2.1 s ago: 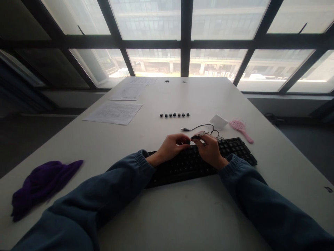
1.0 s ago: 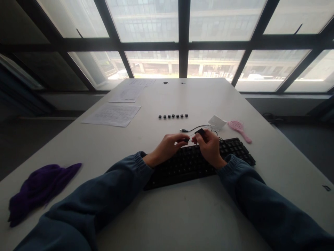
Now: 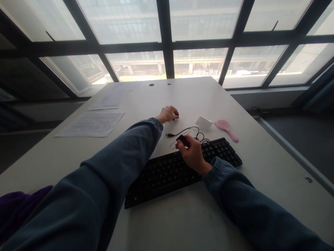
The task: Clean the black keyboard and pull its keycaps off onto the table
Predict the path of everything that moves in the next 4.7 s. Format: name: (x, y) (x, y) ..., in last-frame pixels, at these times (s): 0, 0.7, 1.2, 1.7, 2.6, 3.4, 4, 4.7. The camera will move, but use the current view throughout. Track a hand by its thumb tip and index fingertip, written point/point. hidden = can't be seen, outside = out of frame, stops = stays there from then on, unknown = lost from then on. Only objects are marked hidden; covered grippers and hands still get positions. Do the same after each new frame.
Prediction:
black wire keycap puller: (182, 140) (182, 140) (182, 138) (179, 141) (180, 147) (183, 141) (187, 137) (185, 139)
black keycap: hidden hidden hidden hidden hidden (176, 148) (172, 146) (178, 110)
left hand: (178, 118)/(178, 115) (178, 117)/(178, 111) (174, 139)/(176, 140) (175, 150)/(175, 151) (178, 156)/(177, 156) (179, 152)/(178, 147) (174, 146)/(175, 140) (181, 110)/(178, 111)
right hand: (178, 142)/(178, 143) (178, 141)/(179, 143) (179, 140)/(179, 142) (179, 145)/(179, 149) (179, 149)/(178, 152) (181, 143)/(180, 147) (184, 140)/(183, 141) (182, 140)/(182, 143)

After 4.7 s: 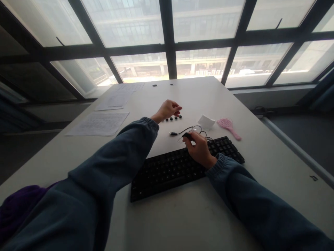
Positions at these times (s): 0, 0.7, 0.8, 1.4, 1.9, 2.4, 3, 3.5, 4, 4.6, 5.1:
black wire keycap puller: (187, 137) (186, 137) (186, 137) (196, 126) (191, 130) (191, 134) (188, 141) (188, 143) (192, 140) (192, 138) (195, 135)
black keycap: (180, 109) (184, 116) stops
left hand: (183, 109)/(181, 110) (185, 116)/(184, 115) (185, 117)/(184, 115) (183, 108)/(184, 107) (186, 139)/(187, 140) (182, 141)/(185, 143) (182, 147)/(184, 151) (185, 152)/(186, 152) (188, 156)/(188, 152) (187, 147)/(187, 145) (183, 146)/(188, 138)
right hand: (185, 138)/(185, 140) (184, 138)/(184, 142) (184, 138)/(184, 141) (191, 129)/(191, 130) (190, 134)/(189, 136) (189, 137)/(187, 138) (189, 143)/(187, 147) (187, 145)/(185, 149) (190, 143)/(189, 144) (190, 140)/(190, 142) (191, 137)/(192, 139)

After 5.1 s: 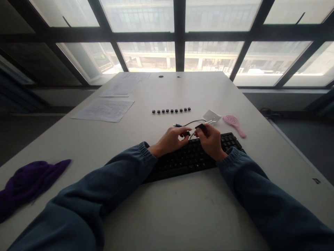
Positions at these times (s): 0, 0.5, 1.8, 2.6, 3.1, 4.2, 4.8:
black keycap: (187, 133) (186, 127) (195, 108) stops
left hand: (188, 137)/(193, 130) (187, 129)/(187, 127) (196, 103)/(194, 101) (193, 136)/(192, 139) (191, 140)/(192, 141) (196, 141)/(196, 137) (195, 140)/(192, 138)
right hand: (197, 129)/(198, 131) (201, 125)/(201, 129) (199, 126)/(199, 128) (199, 131)/(197, 136) (197, 136)/(194, 139) (198, 132)/(197, 134) (196, 134)/(195, 135)

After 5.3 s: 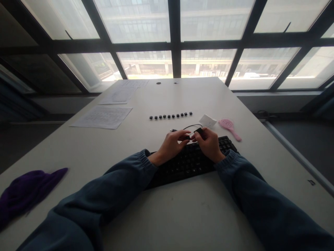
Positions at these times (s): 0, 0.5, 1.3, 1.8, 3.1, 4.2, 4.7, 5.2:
black wire keycap puller: (199, 132) (198, 130) (197, 131) (196, 131) (206, 128) (196, 137) (202, 135) (201, 135)
black keycap: (187, 137) (188, 137) (179, 121) (195, 106) (194, 113) stops
left hand: (189, 141)/(192, 134) (188, 142)/(191, 138) (184, 125)/(182, 120) (195, 110)/(196, 106) (196, 135)/(196, 136) (193, 148)/(193, 146) (198, 151)/(194, 147) (196, 144)/(195, 141)
right hand: (195, 133)/(196, 136) (194, 132)/(195, 134) (194, 131)/(195, 134) (192, 132)/(193, 134) (201, 130)/(200, 132) (196, 140)/(194, 142) (201, 135)/(199, 137) (199, 136)/(198, 137)

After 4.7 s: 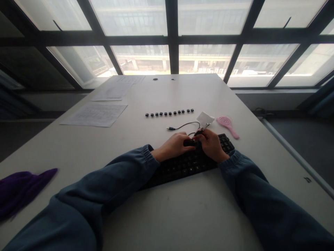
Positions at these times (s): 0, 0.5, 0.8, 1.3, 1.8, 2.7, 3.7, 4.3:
black wire keycap puller: (199, 132) (199, 132) (203, 129) (206, 128) (203, 128) (203, 128) (199, 130) (198, 133)
black keycap: hidden (191, 137) (189, 135) (191, 134) (194, 100) (196, 109) stops
left hand: (195, 149)/(191, 145) (193, 142)/(192, 139) (190, 139)/(195, 133) (193, 136)/(191, 134) (197, 102)/(195, 102) (197, 102)/(195, 100) (191, 137)/(193, 140) (194, 143)/(196, 140)

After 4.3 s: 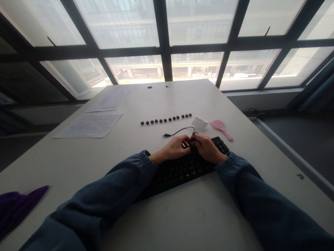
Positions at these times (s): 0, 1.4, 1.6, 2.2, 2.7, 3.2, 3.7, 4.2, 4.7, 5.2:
black wire keycap puller: (193, 139) (197, 135) (199, 133) (201, 132) (199, 133) (198, 133) (199, 132) (202, 129) (199, 136) (199, 135)
black keycap: hidden (190, 141) (188, 138) (190, 139) (190, 106) (194, 113) stops
left hand: (190, 148)/(192, 145) (191, 144)/(192, 141) (190, 142)/(193, 136) (192, 142)/(193, 140) (192, 109)/(191, 107) (196, 114)/(195, 112) (195, 105)/(193, 105) (195, 137)/(194, 137) (194, 143)/(195, 145) (194, 145)/(197, 144)
right hand: (193, 142)/(191, 145) (194, 137)/(194, 139) (196, 135)/(196, 137) (196, 132)/(197, 136) (195, 134)/(196, 137) (194, 134)/(194, 136) (195, 134)/(195, 135) (199, 131)/(198, 132) (199, 138)/(197, 141) (199, 139)/(196, 141)

